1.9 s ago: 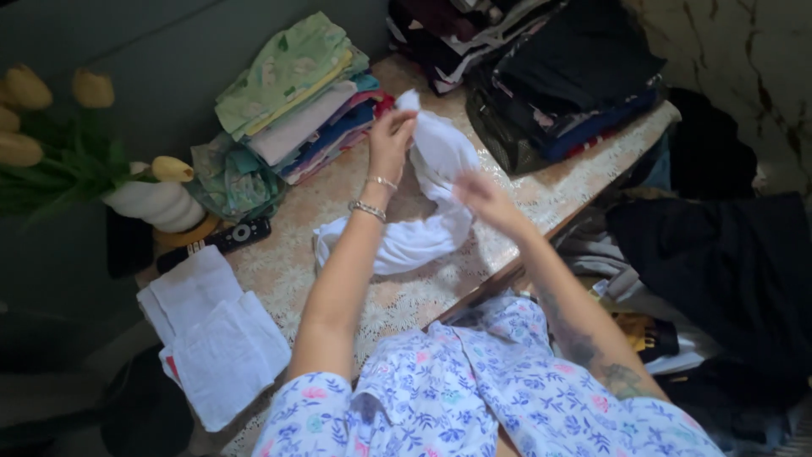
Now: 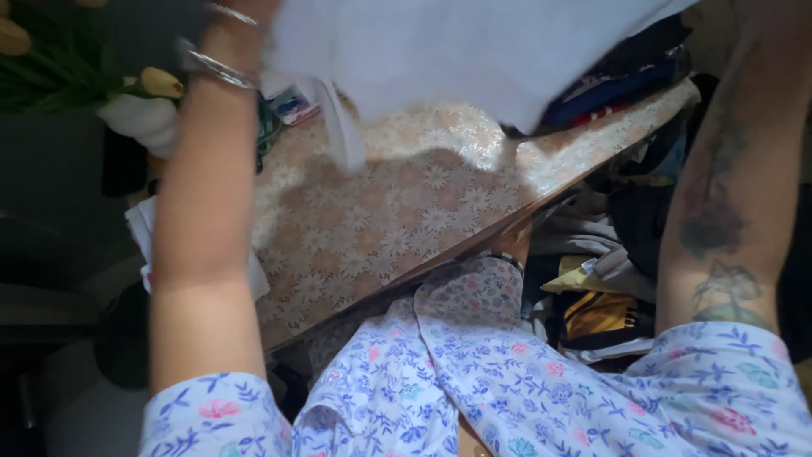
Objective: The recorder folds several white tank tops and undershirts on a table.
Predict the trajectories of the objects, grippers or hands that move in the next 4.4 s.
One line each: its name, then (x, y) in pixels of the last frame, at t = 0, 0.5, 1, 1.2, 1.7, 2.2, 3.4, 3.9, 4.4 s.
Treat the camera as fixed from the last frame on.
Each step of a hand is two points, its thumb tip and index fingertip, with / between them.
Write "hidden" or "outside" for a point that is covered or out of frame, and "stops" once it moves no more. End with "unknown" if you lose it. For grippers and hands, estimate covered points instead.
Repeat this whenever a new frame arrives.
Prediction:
white tank top: hidden hidden (504, 33) (441, 155) (466, 171) (473, 169) (434, 181) (443, 184) (450, 194)

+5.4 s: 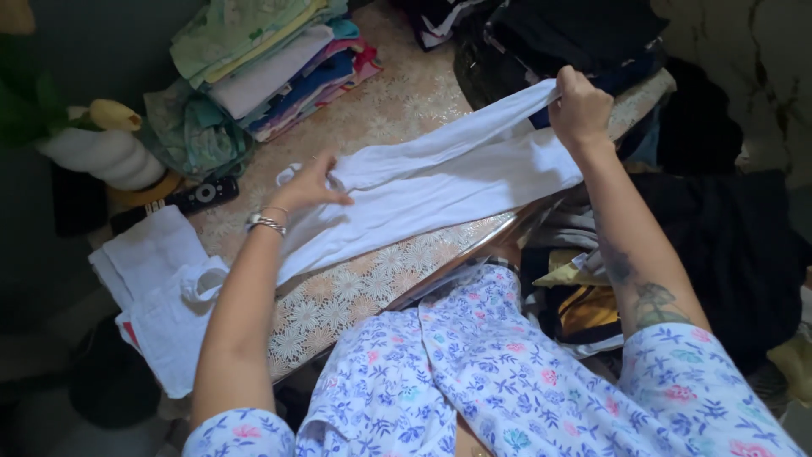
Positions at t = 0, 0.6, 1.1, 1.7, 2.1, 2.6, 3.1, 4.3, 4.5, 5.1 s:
white tank top: (438, 178) (412, 175) (413, 169) (382, 178) (318, 98) (443, 171) (444, 166) (436, 173) (433, 177) (417, 180)
left hand: (351, 197)/(337, 142) (367, 191)/(368, 166) (392, 139)/(393, 127) (169, 43)/(190, 59) (207, 111)/(211, 112) (362, 276)/(365, 272) (348, 258)/(355, 249) (289, 242)/(276, 216) (362, 264)/(369, 238) (366, 261)/(376, 234)
right hand: (557, 90)/(561, 85) (462, 177)/(455, 147) (466, 170)/(460, 106) (563, 166)/(553, 150) unknown

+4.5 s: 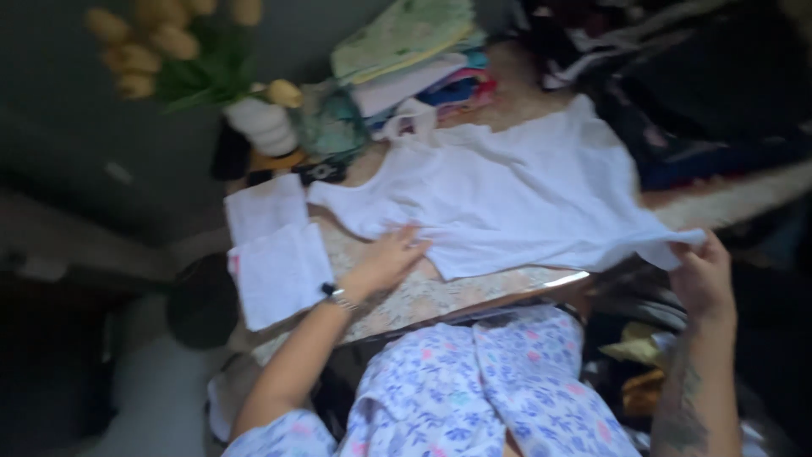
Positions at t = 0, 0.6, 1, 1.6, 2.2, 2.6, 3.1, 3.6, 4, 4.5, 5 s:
white tank top: (495, 193) (479, 192) (468, 194) (484, 184) (485, 185) (484, 183) (480, 182) (471, 183) (459, 185) (467, 196) (455, 189)
left hand: (412, 261)/(423, 238) (416, 258)/(431, 235) (416, 258)/(431, 246) (426, 233)/(420, 223) (413, 224)/(405, 214) (410, 214)/(403, 209) (387, 243)/(389, 217) (331, 226)/(333, 224) (263, 236)/(265, 223) (410, 167)/(396, 126) (247, 164)/(225, 159)
right hand: (675, 242)/(682, 237) (594, 193)/(594, 183) (584, 175)/(580, 169) (657, 183)/(653, 185) (633, 212)/(649, 220) (630, 204)/(656, 198) (473, 232)/(482, 197) (473, 229)/(481, 192) (536, 216)/(549, 182) (597, 128)/(596, 106) (576, 108)/(596, 88)

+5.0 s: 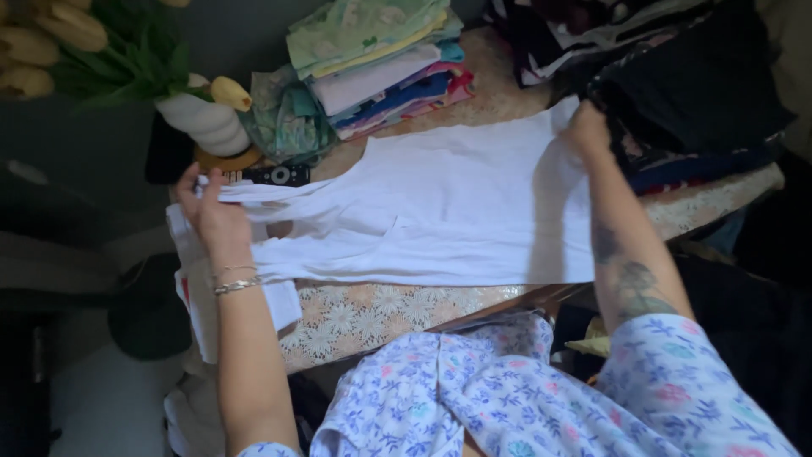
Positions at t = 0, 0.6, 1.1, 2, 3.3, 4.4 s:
white tank top: (438, 206) (453, 191) (455, 215) (436, 228) (529, 244) (542, 241)
left hand: (222, 174)/(199, 168) (380, 139)/(370, 123) (357, 180)/(356, 171) (353, 214)/(367, 193) (431, 231)/(447, 219) (360, 248)/(366, 219)
right hand: (557, 130)/(577, 112) (596, 111)/(598, 107) (620, 163)/(625, 160) (580, 227)/(610, 232) (744, 209)/(748, 208) (727, 180)/(726, 160)

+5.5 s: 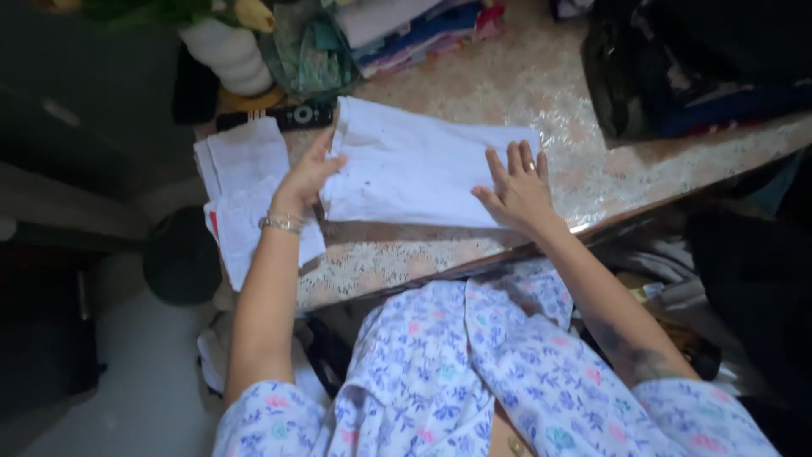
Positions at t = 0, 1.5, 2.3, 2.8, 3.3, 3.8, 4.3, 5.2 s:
white tank top: (431, 169) (435, 194) (471, 181) (450, 192) (361, 155) (167, 296) (140, 419) (230, 372)
left hand: (350, 163)/(348, 131) (393, 189)/(385, 174) (357, 118)/(398, 125) (377, 162)/(386, 144) (266, 174)/(275, 153) (73, 400)/(78, 364) outside (251, 431)/(228, 443)
right hand: (475, 190)/(492, 148) (505, 197)/(533, 190) (592, 195)/(569, 181) (521, 195)/(560, 182) (453, 115)/(474, 109) (215, 191)/(218, 173) (197, 327)/(198, 334) (196, 381)/(174, 355)

